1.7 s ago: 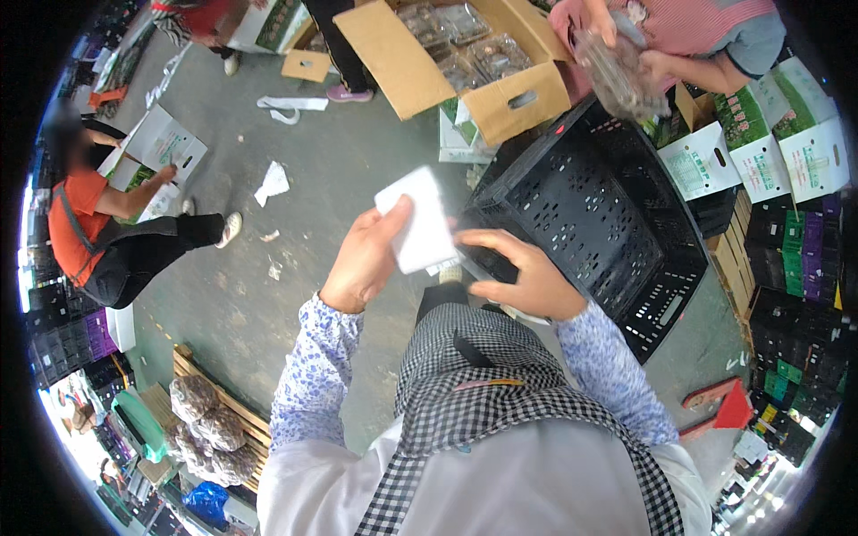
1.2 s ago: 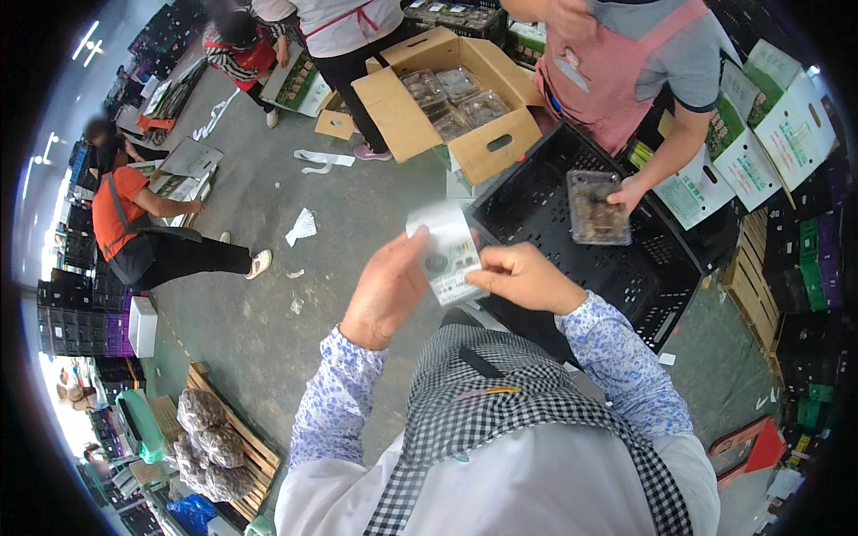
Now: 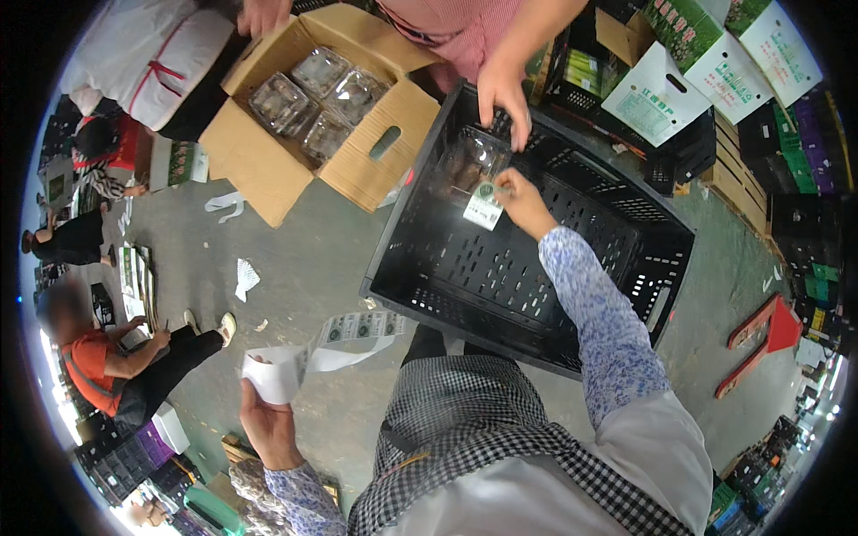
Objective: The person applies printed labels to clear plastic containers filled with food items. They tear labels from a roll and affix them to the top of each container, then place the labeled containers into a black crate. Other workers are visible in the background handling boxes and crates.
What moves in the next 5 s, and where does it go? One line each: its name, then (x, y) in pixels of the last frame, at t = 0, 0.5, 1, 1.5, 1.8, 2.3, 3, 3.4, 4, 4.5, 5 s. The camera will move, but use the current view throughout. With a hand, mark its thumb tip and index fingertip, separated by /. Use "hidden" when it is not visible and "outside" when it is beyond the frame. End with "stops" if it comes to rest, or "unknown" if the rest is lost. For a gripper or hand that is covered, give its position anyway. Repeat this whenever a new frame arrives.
long white strip of labels: (279, 371) (304, 342) (304, 339) (336, 349) (364, 368) (389, 382) (327, 364) (329, 367) (327, 377) (353, 406) (400, 417)
green and white printed label: (484, 205) (472, 167) (470, 169) (465, 166) (465, 166) (465, 166) (465, 166) (465, 166) (465, 166) (465, 166) hidden
green and white printed label: hidden hidden hidden hidden hidden hidden (447, 262) (438, 248) stops
left hand: (242, 381)/(249, 360) (264, 347)/(277, 333) (269, 348)/(281, 335) (288, 337)/(320, 319) (355, 381)/(374, 361) (369, 377)/(394, 363) (295, 368)/(309, 353) (299, 368)/(313, 354) (298, 380)/(313, 363) (323, 408)/(339, 387) (385, 419)/(401, 397)
right hand: (495, 192)/(495, 182) (481, 157)/(482, 147) (476, 162)/(482, 144) (389, 377)/(386, 357) (397, 381)/(397, 361) (426, 418)/(417, 412) (462, 259)/(461, 247) (450, 243)/(449, 229) (459, 275)/(461, 284) (434, 358)/(431, 335) (423, 425)/(422, 410)

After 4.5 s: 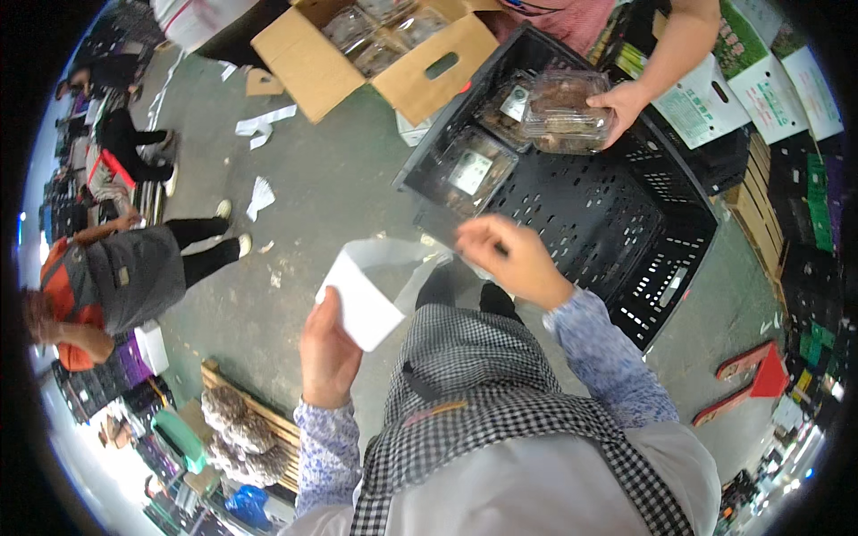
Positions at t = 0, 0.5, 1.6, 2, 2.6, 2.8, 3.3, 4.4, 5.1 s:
long white strip of labels: (359, 297) (415, 308) (363, 237) (366, 237) (382, 233) (376, 239) (445, 128) (501, 76) (351, 307)
green and white printed label: hidden (416, 334) (535, 92) stops
left hand: (326, 292)/(349, 274) (397, 309)/(419, 290) (327, 239)/(346, 228) (331, 238)/(350, 230) (343, 223)/(364, 211) (342, 232)/(362, 222) (433, 86)/(447, 93) (497, 66)/(500, 72) (332, 343)/(351, 317)
right hand: (462, 257)/(461, 237) (440, 319)/(444, 298) (540, 92)/(545, 83) (534, 99)/(544, 81) (541, 117)/(541, 112) (553, 131)/(551, 127) (547, 129)/(544, 130) (547, 122)/(547, 124) (376, 344)/(392, 342)

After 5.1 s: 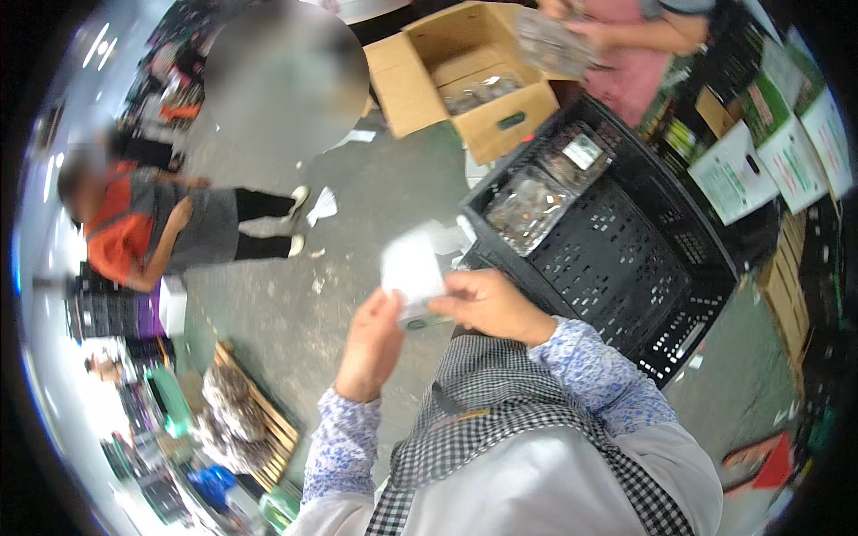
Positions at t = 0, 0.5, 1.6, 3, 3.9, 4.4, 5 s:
long white strip of labels: (416, 271) (429, 304) (407, 268) (452, 291) (445, 269) (445, 275) (433, 285)
green and white printed label: hidden hidden hidden (548, 281) (721, 273) (687, 307) (568, 268)
left hand: (391, 294)/(412, 281) (426, 313)/(447, 308) (378, 262)/(397, 254) (413, 260)/(435, 253) (417, 260)/(435, 256) (424, 273)/(434, 269) (413, 276)/(427, 273)
right hand: (428, 304)/(439, 311) (456, 342)/(447, 328) (535, 208)/(541, 194) (581, 269)/(587, 259) (738, 256)/(746, 217) (704, 288)/(704, 273) (575, 256)/(574, 252)

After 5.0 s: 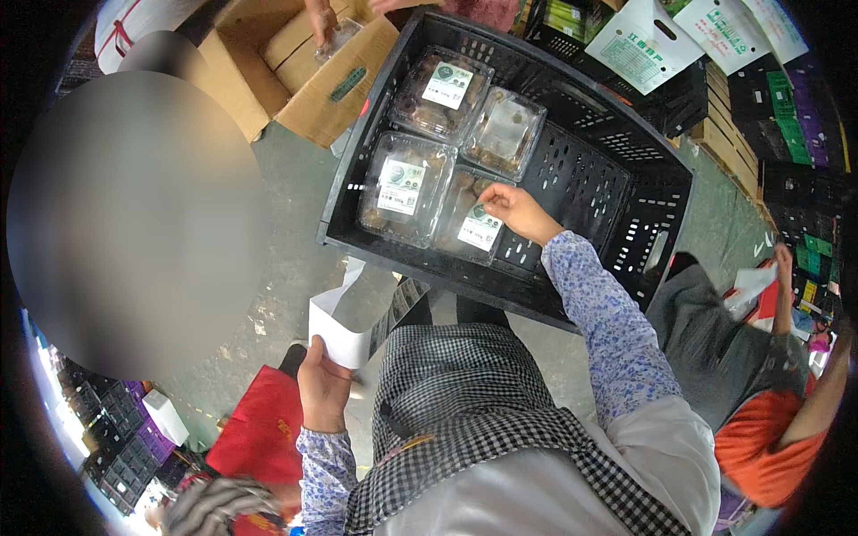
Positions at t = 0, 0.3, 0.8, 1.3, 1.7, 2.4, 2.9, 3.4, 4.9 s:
long white strip of labels: (341, 332) (342, 333) (344, 335) (360, 325) (401, 342) (365, 330) (361, 313) (371, 335) (431, 312)
green and white printed label: hidden hidden hidden hidden hidden (512, 170) (501, 130) stops
left hand: (315, 337)/(328, 321) (317, 337)/(329, 322) (315, 337)/(330, 322) (320, 348)/(358, 313) (395, 356)/(410, 345) (334, 322)/(351, 308) (330, 311)/(346, 298) (336, 331)/(349, 313) (401, 290)/(419, 281)
right hand: (483, 211)/(480, 206) (471, 204)/(468, 200) (471, 201)/(473, 187) (409, 361)/(412, 344) (442, 371)/(423, 363) (525, 161)/(530, 145) (508, 125)/(511, 111) (461, 219)/(457, 199) (585, 156)/(587, 146)

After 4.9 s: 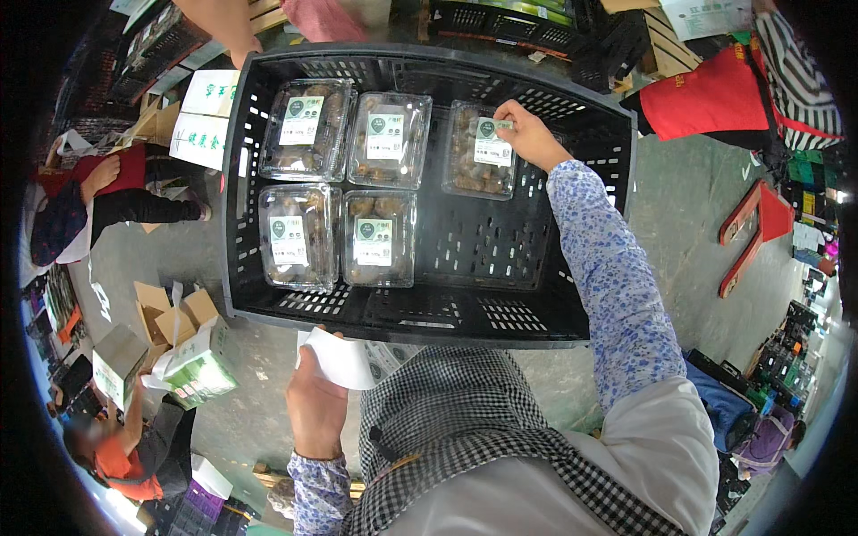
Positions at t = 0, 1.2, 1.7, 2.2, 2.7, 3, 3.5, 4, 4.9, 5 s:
long white strip of labels: (338, 359) (336, 367) (354, 400) (318, 434) (342, 457) (262, 473) (248, 467) (227, 436) (315, 446) (316, 446)
green and white printed label: (493, 142) (466, 149) stops
clear plastic food container: (481, 151) (479, 151) (460, 152) stops
clear plastic food container: hidden hidden hidden hidden hidden hidden (91, 188) (117, 199) (451, 258) (449, 260)
left hand: (300, 347)/(322, 331) (304, 362)/(327, 344) (332, 403)/(349, 385) (301, 451)/(316, 421) (308, 447)/(326, 421) (237, 489)/(234, 461) (227, 482)/(227, 460) (203, 446)/(210, 423) (287, 456)/(293, 434) (288, 455)/(294, 433)
right hand: (497, 132)/(498, 120) (500, 161)/(519, 149) (416, 397)/(397, 372) (354, 445)/(358, 430) (387, 476)/(365, 479) (277, 349)/(266, 295) (112, 148)/(164, 82) (157, 154)/(161, 139) (452, 254)/(419, 246) (449, 254)/(418, 245)

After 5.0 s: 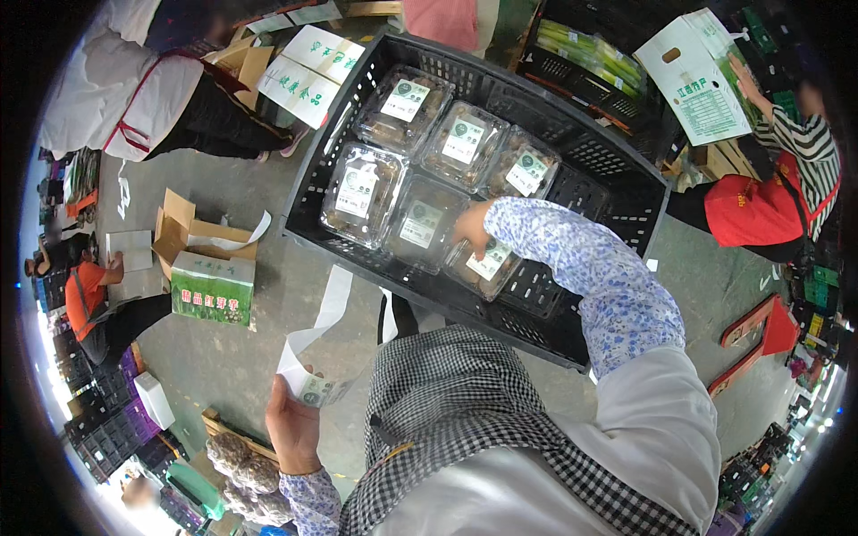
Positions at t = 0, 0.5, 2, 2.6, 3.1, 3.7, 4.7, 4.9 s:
long white strip of labels: (306, 379) (308, 350) (326, 388) (206, 424) (218, 438) (192, 437) (184, 438) (185, 422)
clear plastic food container: (485, 260) (488, 252) (496, 290) (480, 244) (474, 263) stops
short white strip of labels: hidden hidden hidden (124, 154) (343, 196) (378, 206) outside hidden
left hand: (275, 377)/(290, 360) (272, 340)/(299, 322) (314, 399)/(328, 358) (174, 435)/(179, 397) (192, 444)/(195, 418) (173, 443)/(174, 423) (164, 437)/(184, 428) (161, 433)/(173, 403)
right hand: (484, 259)/(458, 244) (506, 245)/(531, 239) (428, 402)/(425, 388) (506, 240)/(525, 226) (402, 165)/(433, 84) (372, 149)/(381, 144) outside outside

